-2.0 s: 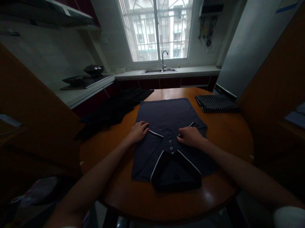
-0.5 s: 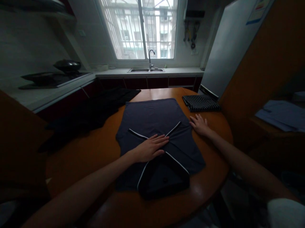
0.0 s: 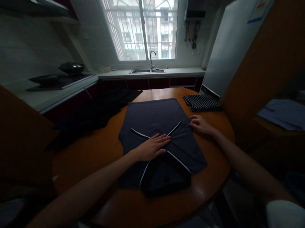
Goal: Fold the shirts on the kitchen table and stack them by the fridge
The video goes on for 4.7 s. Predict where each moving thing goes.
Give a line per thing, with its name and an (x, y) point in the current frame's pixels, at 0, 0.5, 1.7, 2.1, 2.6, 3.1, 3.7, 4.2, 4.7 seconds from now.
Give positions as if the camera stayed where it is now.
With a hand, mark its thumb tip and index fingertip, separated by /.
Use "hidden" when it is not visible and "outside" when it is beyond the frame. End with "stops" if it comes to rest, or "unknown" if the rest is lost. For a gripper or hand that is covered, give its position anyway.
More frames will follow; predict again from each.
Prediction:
left hand: (166, 151)/(173, 141) (166, 152)/(173, 142) (139, 161)/(143, 146) (130, 184)/(138, 165) (122, 195)/(133, 180) (123, 193)/(132, 186) (124, 151)/(128, 148) (123, 133)/(123, 134) (125, 182)/(127, 182)
right hand: (190, 125)/(191, 126) (193, 122)/(192, 122) (179, 138)/(176, 129) (190, 157)/(181, 147) (202, 172)/(192, 158) (198, 176)/(192, 170) (188, 151)/(184, 150) (156, 143)/(154, 142) (155, 145)/(153, 144)

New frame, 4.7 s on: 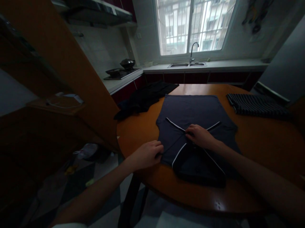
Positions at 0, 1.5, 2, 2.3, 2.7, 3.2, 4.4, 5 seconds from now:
navy polo shirt: (195, 130) (193, 130) (193, 130) (193, 130) (193, 129) (194, 127) stops
left hand: (159, 155)/(161, 156) (157, 121)/(155, 123) (171, 132)/(171, 122) (169, 143)/(176, 133) (160, 150)/(168, 139) (190, 136)/(198, 131) (238, 128)/(233, 129) (236, 137)/(245, 130)
right hand: (187, 135)/(185, 134) (187, 137)/(184, 135) (187, 137)/(184, 135) (187, 136)/(184, 135) (198, 124)/(193, 123) (235, 163)/(234, 162) (246, 165)/(240, 161) (257, 165)/(253, 169)

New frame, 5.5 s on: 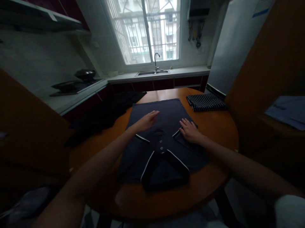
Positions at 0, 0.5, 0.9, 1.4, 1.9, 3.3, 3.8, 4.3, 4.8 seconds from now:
left hand: (157, 118)/(160, 113) (138, 134)/(139, 128) (132, 131)/(134, 128) (129, 133)/(133, 128) (137, 134)/(139, 127) (146, 139)/(142, 131) (145, 139)/(143, 131) (145, 139)/(143, 131) (145, 143)/(146, 134)
right hand: (180, 129)/(180, 122) (182, 133)/(183, 124) (195, 120)/(194, 116) (199, 117)/(196, 115) (189, 123)/(186, 118) (190, 124)/(188, 119) (192, 140)/(191, 140) (208, 156)/(209, 160) (192, 150)/(187, 139)

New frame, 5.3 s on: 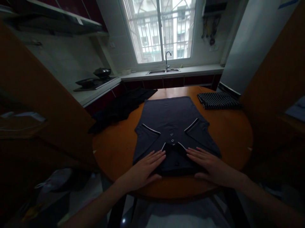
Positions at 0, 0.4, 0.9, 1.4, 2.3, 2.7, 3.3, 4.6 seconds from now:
left hand: (161, 178)/(168, 157) (156, 160)/(162, 157) (157, 148)/(160, 143) (146, 157)/(146, 151) (139, 157)/(143, 151) (175, 166)/(177, 146) (163, 167)/(161, 147) (134, 167)/(143, 157)
right hand: (196, 174)/(186, 155) (197, 156)/(190, 154) (192, 143)/(191, 141) (209, 149)/(208, 146) (214, 147)/(211, 145) (181, 159)/(175, 143) (185, 158)/(181, 142) (221, 156)/(211, 147)

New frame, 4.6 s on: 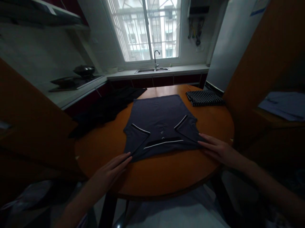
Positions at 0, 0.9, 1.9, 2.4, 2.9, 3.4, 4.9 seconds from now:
navy polo shirt: (161, 125) (161, 125) (161, 134) (161, 125) (160, 125) stops
left hand: (123, 169)/(132, 158) (119, 166)/(130, 160) (113, 165)/(114, 167) (127, 128)/(127, 130) (128, 126)/(128, 127) (130, 122)/(129, 122) (120, 149)/(129, 143)
right hand: (207, 149)/(198, 142) (213, 147)/(202, 146) (212, 142)/(213, 145) (189, 118)/(190, 119) (185, 116)/(187, 117) (185, 113)/(186, 114) (195, 134)/(189, 132)

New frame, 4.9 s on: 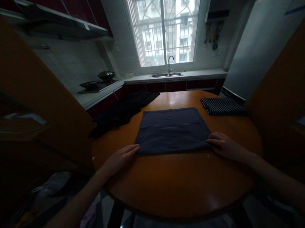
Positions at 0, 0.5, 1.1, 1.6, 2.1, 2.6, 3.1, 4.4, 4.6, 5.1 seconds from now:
navy polo shirt: (173, 130) (172, 139) (172, 144) (173, 141) stops
left hand: (132, 153)/(141, 149) (127, 155)/(133, 150) (142, 136)/(140, 138) (144, 131)/(146, 129) (157, 140)/(159, 130) (149, 151)/(154, 138) (132, 142)/(134, 133) (143, 117)/(143, 115) stops
right hand: (212, 147)/(205, 144) (210, 142)/(207, 143) (200, 133)/(202, 135) (200, 128)/(199, 127) (189, 137)/(186, 128) (195, 144)/(189, 132) (209, 133)/(205, 127) (193, 112)/(194, 108) (194, 113)/(194, 111) (194, 113)/(195, 109)

